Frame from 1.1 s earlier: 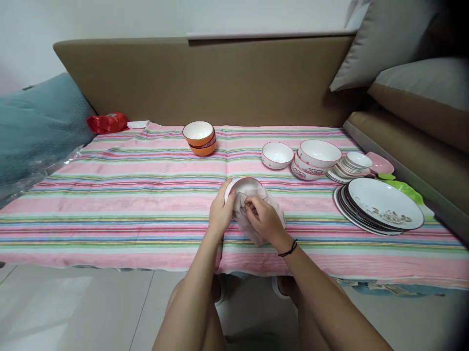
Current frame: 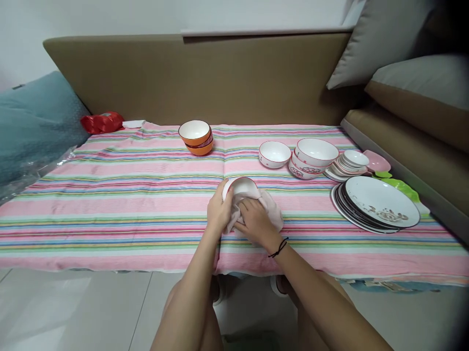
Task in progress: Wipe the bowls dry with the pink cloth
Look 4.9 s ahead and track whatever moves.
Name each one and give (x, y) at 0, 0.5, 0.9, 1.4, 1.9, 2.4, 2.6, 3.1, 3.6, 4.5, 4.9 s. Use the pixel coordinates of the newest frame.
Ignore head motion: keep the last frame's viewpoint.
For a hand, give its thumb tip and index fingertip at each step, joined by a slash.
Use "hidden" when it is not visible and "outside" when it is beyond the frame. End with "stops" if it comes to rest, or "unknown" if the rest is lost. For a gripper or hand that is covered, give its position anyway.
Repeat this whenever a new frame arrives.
white bowl with red rim: (241, 194) (247, 198) (238, 194) (243, 205) (254, 215) (255, 214) (256, 212) (251, 213) stops
pink cloth: (258, 210) (264, 209) (261, 213) (259, 211) (264, 223) (265, 218) (262, 219) (262, 219) (262, 223) (266, 223) (264, 229)
left hand: (231, 188)/(230, 179) (240, 194)/(238, 181) (226, 192)/(224, 182) (236, 221)/(230, 196) (257, 228)/(239, 211) (249, 218)/(239, 218) (253, 206)/(244, 207) (242, 204)/(244, 200) (239, 222)/(233, 204) (241, 228)/(234, 209) (240, 227)/(233, 209)
right hand: (230, 221)/(235, 210) (230, 225)/(234, 198) (234, 223)/(232, 223) (240, 236)/(240, 220) (252, 240)/(248, 234) (262, 241)/(251, 228) (255, 244)/(247, 230) (251, 241)/(249, 227) (254, 240)/(247, 233) (254, 242)/(254, 234) (264, 243)/(254, 236)

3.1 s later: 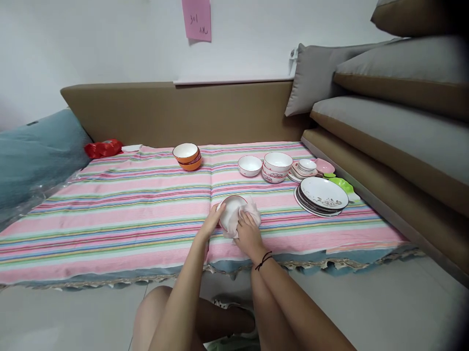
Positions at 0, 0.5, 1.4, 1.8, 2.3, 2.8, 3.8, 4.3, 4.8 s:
left hand: (225, 203)/(227, 202) (224, 219)/(219, 206) (225, 223)/(220, 210) (226, 223)/(220, 211) (223, 239)/(214, 226) outside/(173, 332) outside/(174, 323) unknown
right hand: (235, 235)/(234, 224) (237, 233)/(232, 229) (238, 235)/(238, 229) (245, 235)/(238, 231) (242, 232)/(240, 226) stops

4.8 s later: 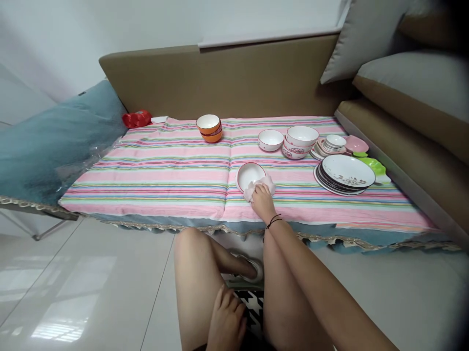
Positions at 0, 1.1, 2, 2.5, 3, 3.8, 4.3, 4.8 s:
white bowl with red rim: (251, 178) (251, 176) (251, 176) (250, 171) (250, 168) (247, 166) (248, 169) (248, 164)
pink cloth: (260, 186) (260, 185) (259, 186) (258, 181) (257, 180) (254, 175) (254, 174) (251, 177)
left hand: (246, 317)/(249, 306) (237, 248)/(240, 245) (271, 191)/(269, 190) (215, 209)/(217, 205) (245, 159)/(244, 156) (236, 157)/(239, 157) (243, 160)/(244, 157) (241, 156)/(243, 156)
right hand: (253, 197)/(251, 191) (253, 195)/(251, 192) (253, 197)/(250, 193) (246, 190)/(247, 186) (246, 186)/(249, 186) (244, 180)/(240, 177) (236, 188)/(241, 171) (238, 179)/(239, 176)

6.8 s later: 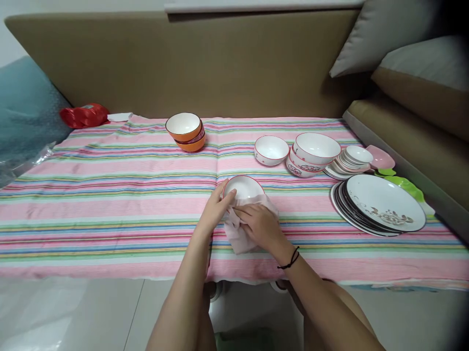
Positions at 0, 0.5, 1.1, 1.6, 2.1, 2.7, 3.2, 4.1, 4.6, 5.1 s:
pink cloth: (245, 223) (253, 222) (248, 220) (244, 222) (247, 220) (247, 220) (249, 221) (252, 220) (244, 208) (251, 216)
left hand: (237, 190)/(235, 179) (244, 214)/(235, 212) (235, 210)/(230, 210) (223, 203)/(223, 206) (234, 206)/(228, 187) (220, 194)/(224, 189) (228, 196)/(234, 186) (232, 187)/(234, 190) (226, 183)/(231, 185) (235, 193)/(232, 190)
right hand: (241, 220)/(233, 211) (240, 218)/(231, 198) (239, 218)/(239, 204) (234, 219)/(233, 210) (233, 219)/(231, 194) (237, 220)/(226, 206) (232, 221)/(225, 205) (235, 229)/(229, 215) (250, 210)/(249, 212) (248, 219)/(247, 204)

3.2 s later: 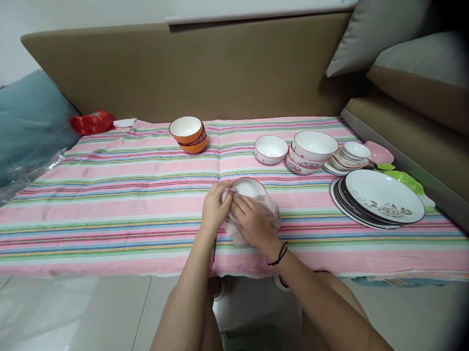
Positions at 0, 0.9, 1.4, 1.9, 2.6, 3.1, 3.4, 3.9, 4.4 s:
pink cloth: (251, 216) (254, 216) (246, 204) (253, 213) (254, 210) (257, 207) (257, 211) (257, 211) (251, 208)
left hand: (230, 193)/(235, 184) (233, 185)/(236, 188) (228, 181)/(233, 184) (237, 191)/(234, 189) (243, 193)/(241, 181) (249, 201)/(236, 182) (246, 193)/(236, 182) (241, 187)/(238, 185) (236, 184)/(238, 187)
right hand: (235, 217)/(227, 203) (238, 225)/(232, 212) (251, 207)/(251, 209) (250, 216)/(249, 202) (252, 217)/(250, 197) (249, 222)/(244, 202) (244, 219)/(241, 214) (239, 223)/(235, 213) (250, 218)/(248, 209)

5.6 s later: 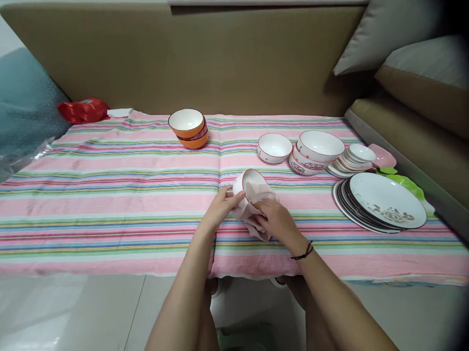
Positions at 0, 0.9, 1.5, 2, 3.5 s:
pink cloth: (259, 208) (253, 211) stops
right hand: (255, 213)/(249, 208) (250, 210)/(244, 210) (249, 213)/(252, 221) (252, 215)/(251, 216) (256, 216)/(260, 222)

